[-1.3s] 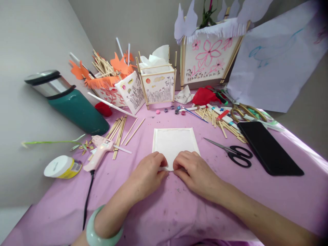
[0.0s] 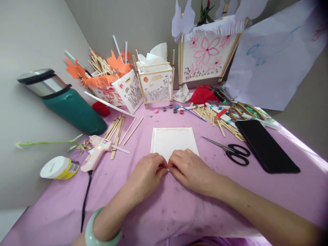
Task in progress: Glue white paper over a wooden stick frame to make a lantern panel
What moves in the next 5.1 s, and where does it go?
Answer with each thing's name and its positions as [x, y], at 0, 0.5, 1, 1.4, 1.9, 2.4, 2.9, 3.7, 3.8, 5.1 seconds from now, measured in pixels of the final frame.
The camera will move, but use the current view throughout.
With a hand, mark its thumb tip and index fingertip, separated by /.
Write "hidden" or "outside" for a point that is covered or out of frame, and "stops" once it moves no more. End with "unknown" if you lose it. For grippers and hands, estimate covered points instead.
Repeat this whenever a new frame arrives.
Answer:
black-handled scissors: [228, 149] [228, 149] [228, 149] [228, 149] [228, 149] [228, 149] [230, 149] [251, 185] [249, 191] [235, 183]
left hand: [163, 167]/[166, 170] [161, 165]/[165, 166] [164, 167]/[171, 166] [175, 179]/[177, 168] [180, 190]/[188, 171] [160, 177]/[167, 171] [178, 166]/[187, 162] [198, 165]/[202, 170] stops
right hand: [171, 166]/[172, 170] [175, 164]/[173, 166] [187, 169]/[182, 169] [190, 174]/[182, 172] [205, 185]/[188, 173] [203, 188]/[190, 178] [237, 156]/[230, 152] [267, 194]/[251, 178] [262, 200]/[245, 183] [248, 194]/[234, 184]

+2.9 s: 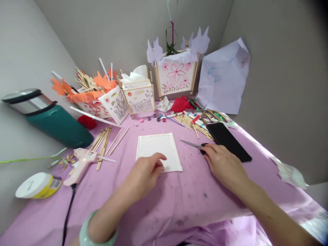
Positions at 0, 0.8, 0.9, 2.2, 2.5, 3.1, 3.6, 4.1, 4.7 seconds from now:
black-handled scissors: [202, 148] [216, 175] [216, 180] [205, 176] [200, 175] [197, 174] [202, 152] [196, 148] [196, 148]
left hand: [158, 167]/[166, 163] [177, 165]/[180, 169] [177, 165]/[179, 169] [178, 164]/[179, 168] [178, 164]/[179, 169] [177, 163]/[180, 169] [161, 154]/[166, 154] [158, 176]/[170, 174] [134, 164]/[140, 162]
right hand: [207, 154]/[203, 151] [227, 180]/[216, 170] [225, 186]/[212, 175] [215, 184]/[204, 177] [208, 182]/[199, 175] [207, 178]/[201, 177] [207, 157]/[199, 151] [184, 175]/[176, 172] [180, 156]/[176, 152]

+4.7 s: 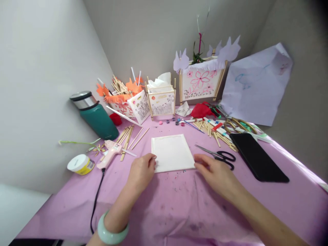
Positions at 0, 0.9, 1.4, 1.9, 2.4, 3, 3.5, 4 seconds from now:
white paper-covered square frame panel: [172, 152] [171, 162] stops
black-handled scissors: [217, 155] [227, 173] [238, 199] [227, 207] [215, 200] [208, 200] [210, 200] [206, 197]
left hand: [154, 160]/[158, 160] [172, 173]/[174, 178] [186, 179]/[191, 183] [187, 179]/[191, 184] [188, 178]/[190, 182] [187, 180]/[190, 183] [187, 178]/[190, 182] [187, 181]/[190, 185]
right hand: [198, 161]/[194, 155] [238, 178]/[234, 175] [249, 208]/[233, 194] [242, 226]/[226, 206] [230, 217]/[218, 204] [220, 217]/[210, 207] [220, 216]/[214, 206] [216, 212]/[212, 207]

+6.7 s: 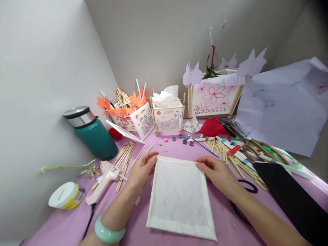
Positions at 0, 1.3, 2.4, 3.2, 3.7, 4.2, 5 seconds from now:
white paper-covered square frame panel: [179, 193] [187, 194] [189, 190] [170, 161] [169, 156] [180, 142] [177, 147]
left hand: [159, 155]/[159, 155] [165, 162]/[161, 170] [165, 159]/[165, 170] [150, 153]/[151, 159] [150, 151]/[154, 152] [162, 157]/[166, 169] [167, 170]/[170, 184]
right hand: [196, 163]/[196, 163] [202, 156]/[201, 168] [206, 155]/[210, 170] [198, 161]/[196, 173] [194, 168]/[195, 173] [201, 160]/[200, 162] [202, 160]/[203, 168]

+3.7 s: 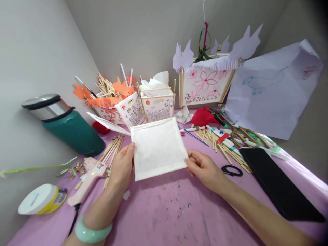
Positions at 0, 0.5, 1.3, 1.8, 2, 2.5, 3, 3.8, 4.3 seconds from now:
white paper-covered square frame panel: [158, 148] [170, 133] [167, 138] [162, 151] [165, 185] [175, 181] [182, 214] [180, 216] [179, 217]
left hand: [138, 143]/[143, 145] [151, 150]/[156, 161] [156, 162]/[160, 176] [147, 177]/[164, 182] [117, 142]/[149, 145] [156, 158]/[154, 155] [165, 176]/[167, 168] [161, 169]/[166, 172] [154, 162]/[152, 157]
right hand: [185, 158]/[186, 163] [192, 149]/[191, 152] [193, 150]/[193, 157] [192, 149]/[197, 162] [192, 157]/[201, 169] [187, 158]/[180, 153] [176, 172]/[170, 163] [176, 171]/[171, 165] [182, 165]/[182, 165]

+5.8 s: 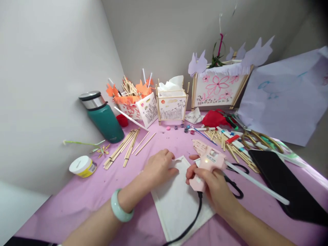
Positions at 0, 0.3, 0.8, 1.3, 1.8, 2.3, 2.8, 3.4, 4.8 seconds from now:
pink hot glue gun: [208, 163] [205, 170] [204, 176] [200, 171] stops
left hand: [174, 166]/[174, 160] [171, 165]/[174, 162] [175, 157]/[176, 160] [173, 157]/[177, 161] [173, 157]/[177, 161] [173, 157]/[176, 160] [173, 157]/[177, 160] [173, 157]/[177, 160] [174, 161]/[175, 161]
right hand: [194, 167]/[188, 173] [191, 174]/[189, 183] [191, 180]/[186, 181] [188, 176]/[184, 178] [187, 173]/[184, 180] [187, 174]/[185, 184] [187, 175]/[186, 188] [187, 175]/[186, 185] [188, 175]/[185, 183]

